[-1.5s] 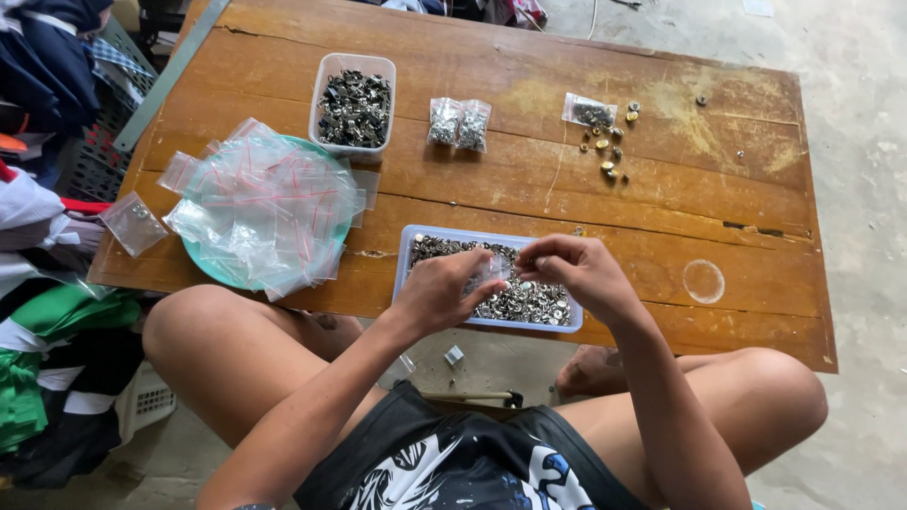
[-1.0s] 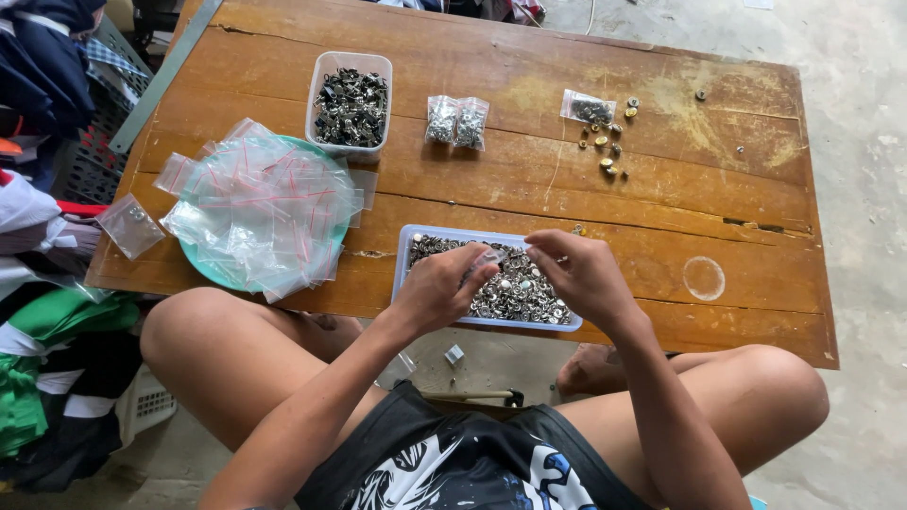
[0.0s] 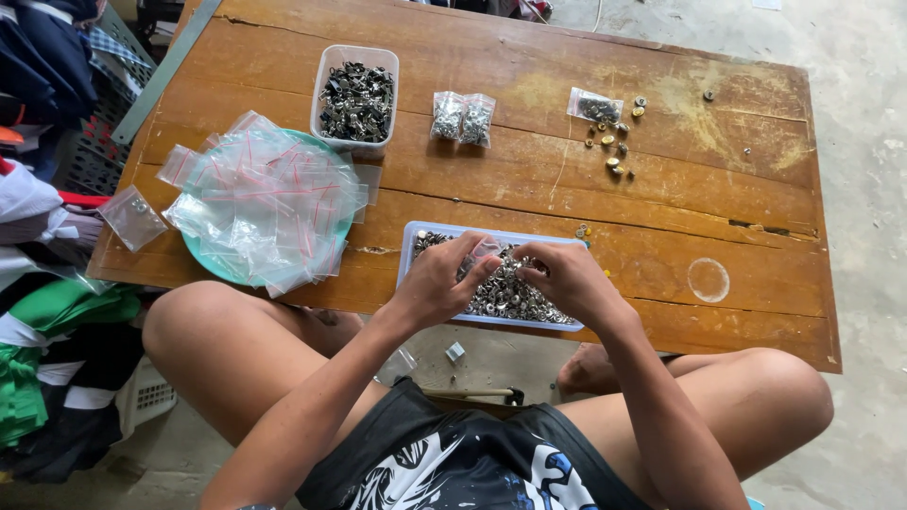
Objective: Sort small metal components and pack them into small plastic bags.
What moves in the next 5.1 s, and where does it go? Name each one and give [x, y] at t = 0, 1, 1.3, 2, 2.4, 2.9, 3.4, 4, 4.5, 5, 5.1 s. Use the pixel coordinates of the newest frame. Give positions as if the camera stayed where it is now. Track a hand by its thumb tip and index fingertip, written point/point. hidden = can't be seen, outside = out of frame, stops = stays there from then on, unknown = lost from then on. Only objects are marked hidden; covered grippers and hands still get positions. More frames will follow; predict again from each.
small clear zip bag: [480, 256] [495, 270] [497, 270] [452, 241] [455, 240] [471, 254] [489, 269] [495, 272] [468, 244] stops
left hand: [497, 260]/[495, 248] [508, 285]/[504, 261] [510, 283]/[505, 264] [470, 237]/[471, 227] [472, 242]/[475, 231] [492, 257]/[491, 242] [502, 289]/[497, 252] [509, 291]/[505, 257] [495, 264]/[484, 227] stops
right hand: [522, 274]/[509, 258] [523, 270]/[512, 253] [525, 259]/[519, 247] [471, 295]/[469, 288] [531, 279]/[519, 274] [520, 274]/[508, 263] [526, 264]/[517, 250] [525, 263]/[517, 245] [525, 266]/[517, 252] [504, 274]/[489, 266] [513, 277]/[499, 268]

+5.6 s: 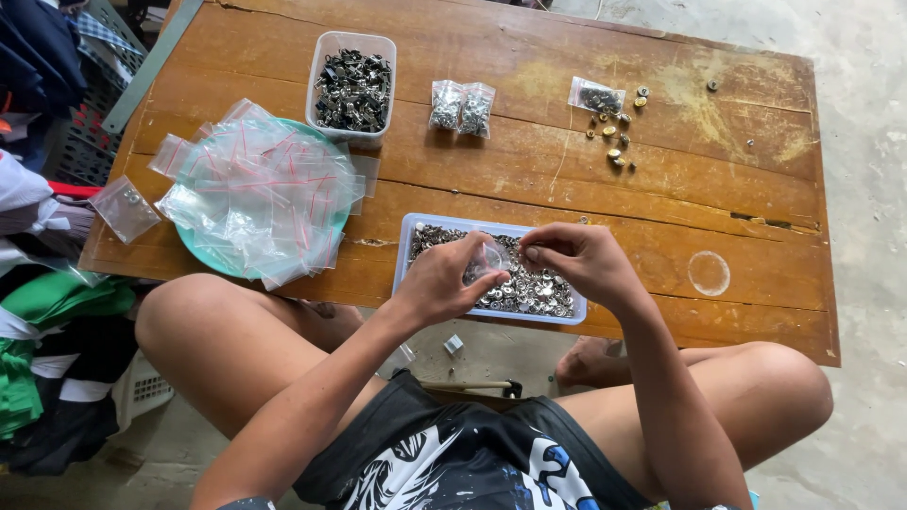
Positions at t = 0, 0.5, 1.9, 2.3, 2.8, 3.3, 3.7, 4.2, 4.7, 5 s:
left hand: [506, 277]/[495, 252] [511, 289]/[502, 264] [505, 268]/[493, 244] [504, 270]/[501, 251] [508, 282]/[502, 254] [513, 283]/[508, 261] [501, 282]/[498, 242] [501, 270]/[504, 235] [509, 275]/[504, 252] [502, 268]/[496, 254]
right hand: [531, 255]/[520, 243] [520, 267]/[510, 247] [523, 267]/[513, 253] [526, 262]/[516, 250] [533, 253]/[521, 240] [531, 256]/[522, 239] [544, 266]/[534, 255] [522, 284]/[510, 268] [528, 270]/[514, 261] [524, 269]/[512, 258]

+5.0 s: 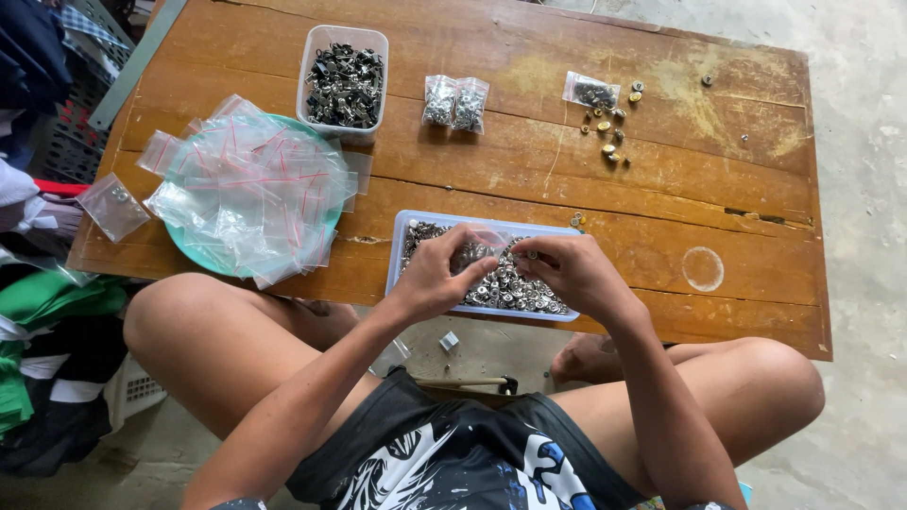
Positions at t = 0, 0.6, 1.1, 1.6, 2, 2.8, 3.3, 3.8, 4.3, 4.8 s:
small clear zip bag: [478, 251] [487, 264] [493, 267] [466, 222] [470, 234] [488, 265] [496, 274] [495, 274] [499, 274] [490, 262]
left hand: [499, 265]/[493, 251] [500, 282]/[495, 260] [506, 282]/[497, 269] [480, 252]/[471, 202] [496, 254]/[484, 217] [504, 281]/[500, 257] [511, 292]/[507, 264] [511, 294]/[510, 267] [512, 291]/[512, 264] [510, 274]/[512, 259]
right hand: [521, 266]/[509, 255] [528, 262]/[513, 243] [524, 262]/[514, 246] [529, 274]/[526, 270] [513, 287]/[507, 267] [530, 264]/[520, 250] [530, 274]/[513, 254] [529, 276]/[517, 255] [526, 270]/[513, 253] [538, 256]/[526, 244]

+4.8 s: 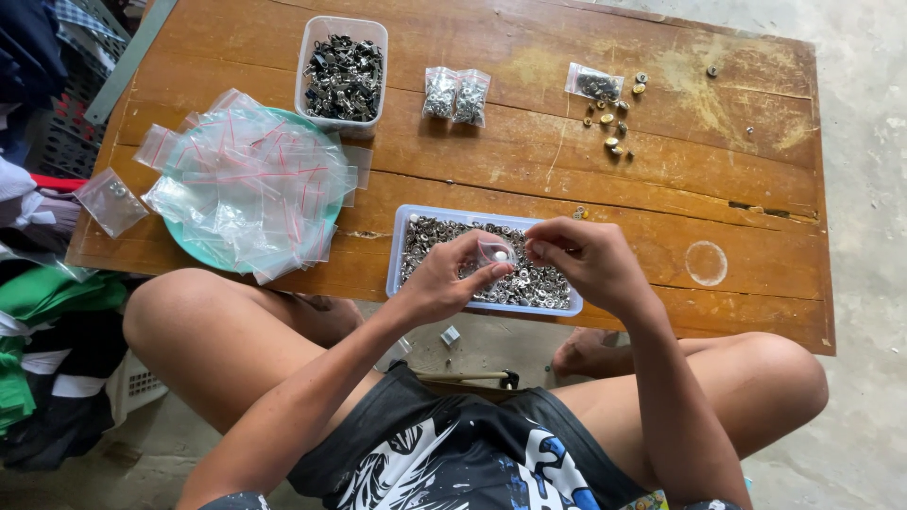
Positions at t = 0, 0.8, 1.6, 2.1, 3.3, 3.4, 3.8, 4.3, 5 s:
small clear zip bag: [489, 256] [489, 249] [490, 256] [497, 260] [481, 233] [478, 230] [474, 234] [475, 246] [487, 258]
left hand: [510, 269]/[511, 253] [509, 273]/[499, 249] [503, 273]/[494, 246] [516, 287]/[512, 248] [506, 263]/[493, 235] [506, 257]/[492, 229] [502, 250]/[482, 246] [505, 259]/[488, 250] [499, 270]/[496, 252]
right hand: [538, 250]/[526, 238] [509, 275]/[509, 269] [533, 249]/[521, 230] [529, 251]/[521, 234] [493, 281]/[498, 268] [487, 289]/[490, 268] [502, 273]/[495, 266] [515, 266]/[504, 259] [537, 245]/[518, 228]

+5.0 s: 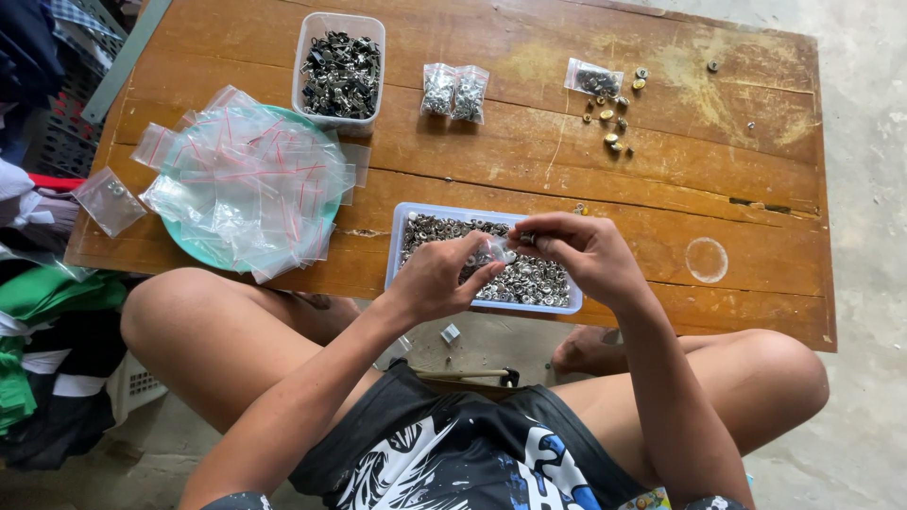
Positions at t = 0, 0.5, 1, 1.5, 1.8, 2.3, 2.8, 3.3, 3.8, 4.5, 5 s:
small clear zip bag: [486, 256] [490, 263] [484, 247] [475, 244] [468, 245] [486, 256] stops
pinch of silver metal snaps: hidden hidden hidden hidden hidden [530, 236] [506, 244] hidden hidden hidden hidden
left hand: [499, 269]/[495, 251] [507, 276]/[502, 260] [505, 268]/[503, 236] [498, 259]/[488, 244] [499, 263]/[492, 233] [504, 272]/[497, 245] [508, 277]/[499, 250] [507, 273]/[504, 243] [499, 273]/[497, 240] [508, 278]/[502, 257] [506, 273]/[505, 256]
right hand: [537, 243]/[517, 226] [522, 251]/[514, 236] [508, 266]/[500, 247] [497, 270]/[500, 271] [512, 259]/[503, 251] [537, 237]/[523, 223] [518, 252]/[508, 236] [507, 269]/[502, 249] [515, 262]/[518, 259] [530, 250]/[513, 238] [548, 232]/[531, 226]

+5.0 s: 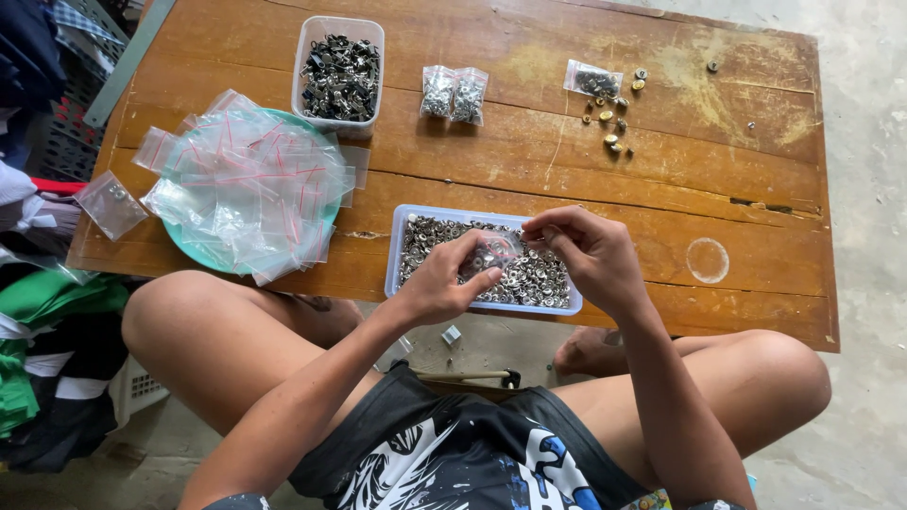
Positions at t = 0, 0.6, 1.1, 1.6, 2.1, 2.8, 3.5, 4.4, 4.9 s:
small clear zip bag: [489, 255] [481, 240] [476, 241] [481, 251] [471, 251] [477, 257] [488, 267] [470, 250] [486, 263]
left hand: [505, 273]/[504, 256] [501, 267]/[493, 233] [502, 264]/[494, 240] [505, 276]/[496, 250] [499, 264]/[488, 245] [501, 274]/[485, 250] [507, 285]/[500, 259] [497, 265]/[487, 242] [503, 276]/[491, 250]
right hand: [547, 231]/[530, 226] [505, 279]/[502, 263] [516, 262]/[501, 253] [517, 266]/[503, 254] [511, 265]/[498, 260] [521, 253]/[505, 246] [519, 252]/[507, 239] [515, 263]/[502, 261] [510, 254]/[500, 244]

